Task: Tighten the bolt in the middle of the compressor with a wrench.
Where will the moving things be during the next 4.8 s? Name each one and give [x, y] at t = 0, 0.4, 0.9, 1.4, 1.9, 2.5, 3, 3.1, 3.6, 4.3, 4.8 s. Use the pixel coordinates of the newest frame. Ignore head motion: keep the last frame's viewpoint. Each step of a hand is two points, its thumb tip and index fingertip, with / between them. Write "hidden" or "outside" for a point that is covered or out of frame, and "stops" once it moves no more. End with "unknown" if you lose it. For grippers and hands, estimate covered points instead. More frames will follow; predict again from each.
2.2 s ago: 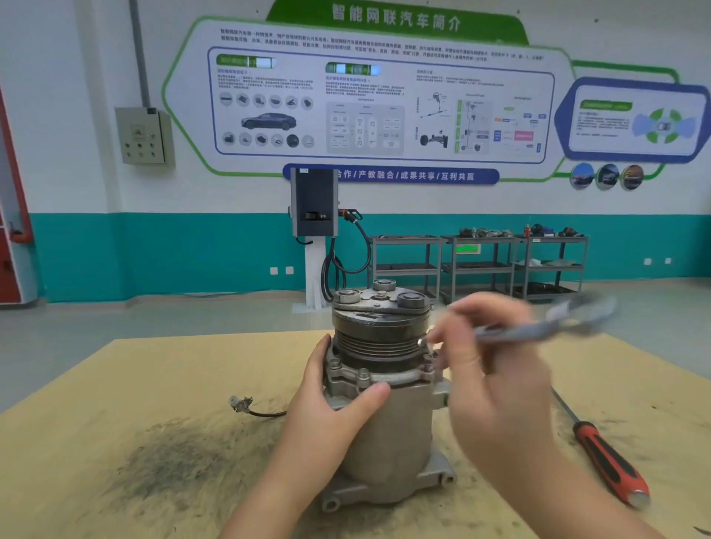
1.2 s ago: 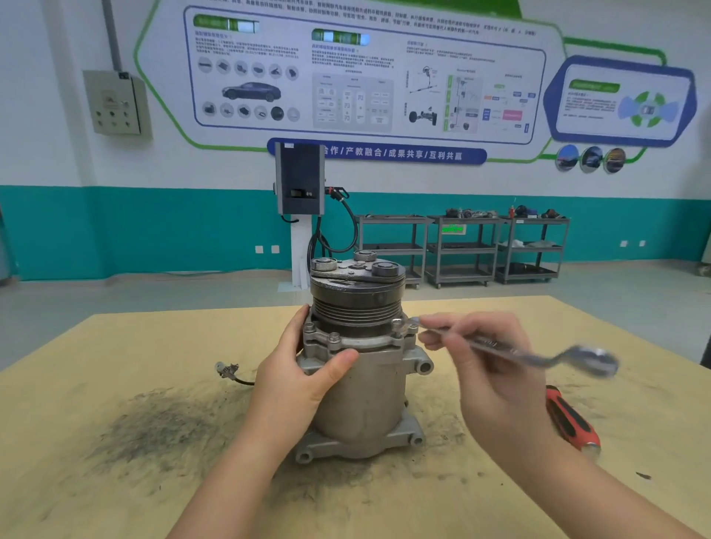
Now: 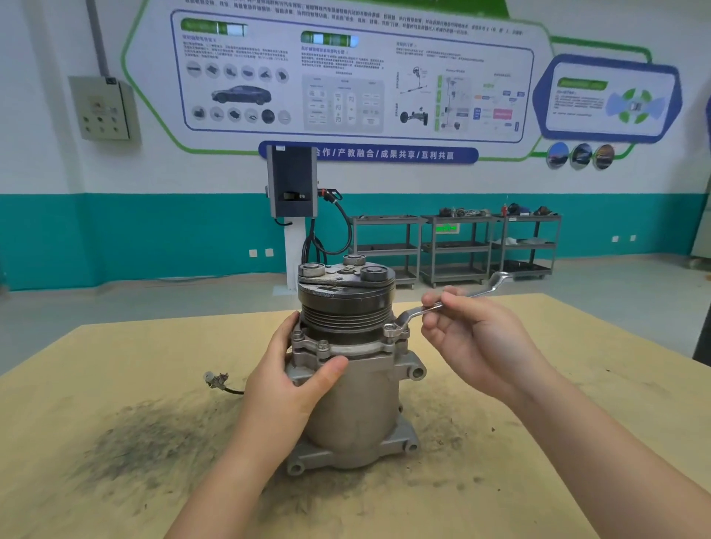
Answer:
silver offset ring wrench: [450, 302] [461, 375] [321, 367] [477, 306] [457, 301] [409, 378] [491, 305] [473, 306] [405, 370] [466, 307] [455, 358]
left hand: [341, 362]/[303, 305] [343, 362]/[306, 305] [337, 356]/[314, 315] [331, 355]/[305, 312] [329, 354]/[301, 308] [330, 353]/[305, 311] [335, 353]/[306, 312] [331, 351]/[305, 310] [333, 351]/[307, 310] [327, 351]/[300, 307] [334, 348]/[304, 307]
right hand: [438, 297]/[445, 290] [427, 344]/[420, 338] [346, 341]/[338, 327] [450, 307]/[468, 275] [445, 295]/[448, 279] [385, 347]/[387, 337] [469, 293]/[481, 280] [457, 299]/[467, 285] [377, 339]/[381, 333] [453, 298]/[450, 280] [416, 327]/[400, 326]

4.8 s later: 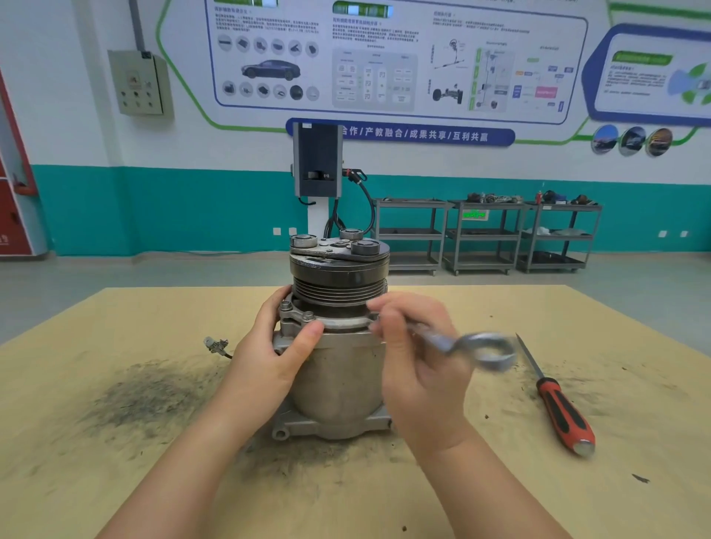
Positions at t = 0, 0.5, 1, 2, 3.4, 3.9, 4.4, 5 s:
silver offset ring wrench: [431, 336] [483, 290] [443, 292] [480, 308] [393, 369] [310, 365] [398, 374] [468, 307]
right hand: [393, 300]/[378, 299] [469, 270]/[449, 268] [438, 280]/[427, 272] [434, 276]/[405, 285] [372, 324]/[360, 331] [286, 363]/[286, 330] [354, 318]/[349, 331] [464, 269]/[460, 300]

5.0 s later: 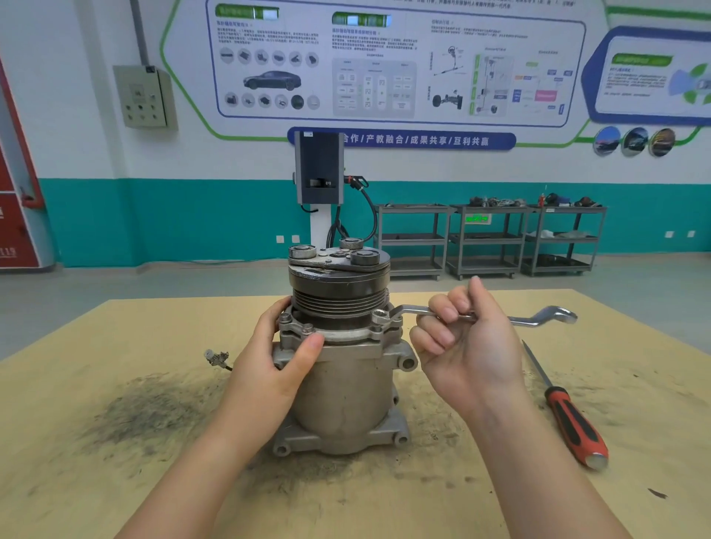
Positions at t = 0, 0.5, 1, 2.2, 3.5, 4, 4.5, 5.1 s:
silver offset ring wrench: [472, 317] [471, 320] [308, 369] [470, 319] [460, 301] [365, 387] [355, 360] [463, 304]
right hand: [467, 277]/[463, 310] [443, 296]/[436, 313] [318, 340]/[320, 346] [450, 308]/[442, 317] [444, 294]/[444, 304] [338, 358]/[329, 357] [329, 314]/[324, 320] [448, 297]/[448, 308]

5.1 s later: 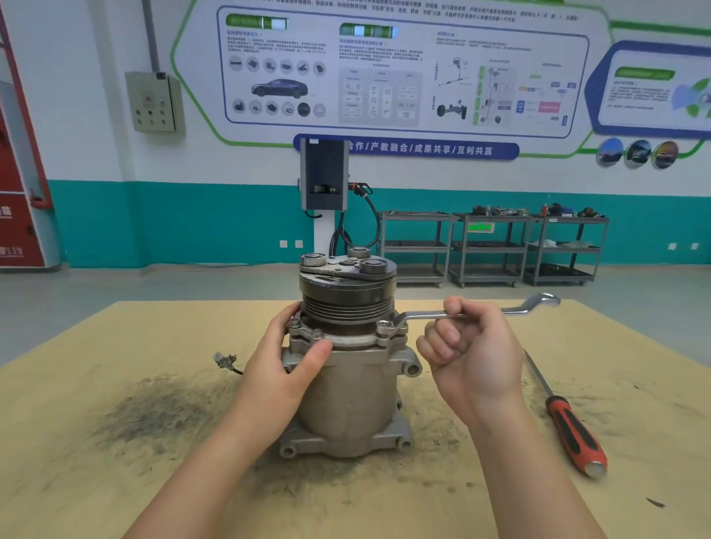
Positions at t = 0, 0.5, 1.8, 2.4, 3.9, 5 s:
silver offset ring wrench: [467, 313] [421, 410] [484, 316] [475, 317] [440, 295] [467, 302]
left hand: [328, 340]/[308, 298] [346, 354]/[307, 300] [341, 356]/[306, 298] [339, 359]/[307, 297] stops
right hand: [452, 306]/[452, 317] [401, 358]/[382, 384] [465, 289]/[427, 320] [461, 309]/[440, 313] [434, 280]/[426, 296] [453, 287]/[440, 301]

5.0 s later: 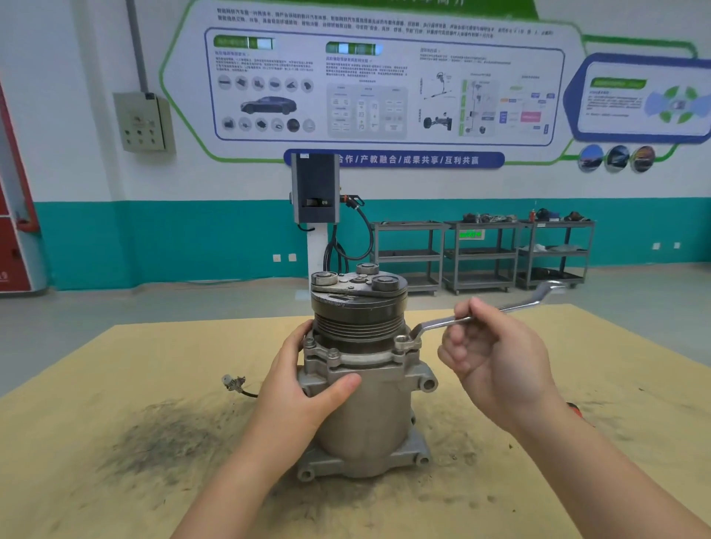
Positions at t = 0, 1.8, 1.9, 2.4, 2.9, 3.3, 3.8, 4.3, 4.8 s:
silver offset ring wrench: [480, 315] [506, 343] [523, 321] [481, 322] [348, 398] [507, 318] [470, 321] [433, 388] [529, 331]
right hand: [465, 300]/[454, 315] [443, 320]/[418, 332] [497, 303]/[472, 315] [469, 307]/[449, 324] [340, 370]/[353, 358] [490, 297]/[461, 317] [463, 304]/[447, 320] [401, 346]/[388, 351] [500, 298]/[469, 329]

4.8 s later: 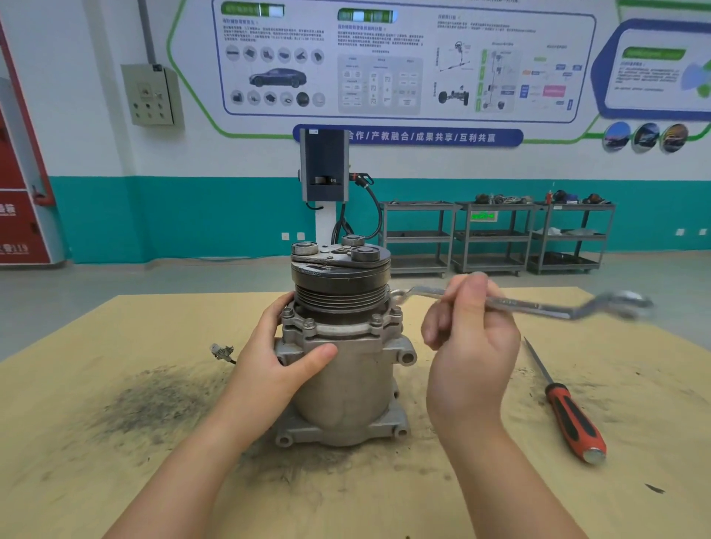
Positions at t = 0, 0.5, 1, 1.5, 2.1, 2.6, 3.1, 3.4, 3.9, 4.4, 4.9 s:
silver offset ring wrench: [505, 304] [461, 298] [409, 368] [487, 315] [464, 297] [460, 291] [453, 350] [361, 369] [463, 302] [479, 295] [430, 343]
right hand: [478, 269]/[443, 301] [449, 276]/[430, 297] [378, 320]/[372, 329] [448, 284]/[413, 298] [434, 284]/[428, 298] [448, 271]/[437, 295] [425, 309]/[407, 322] [331, 341]/[342, 335] [464, 282]/[443, 301] [460, 270]/[427, 295] [393, 314]/[364, 315]

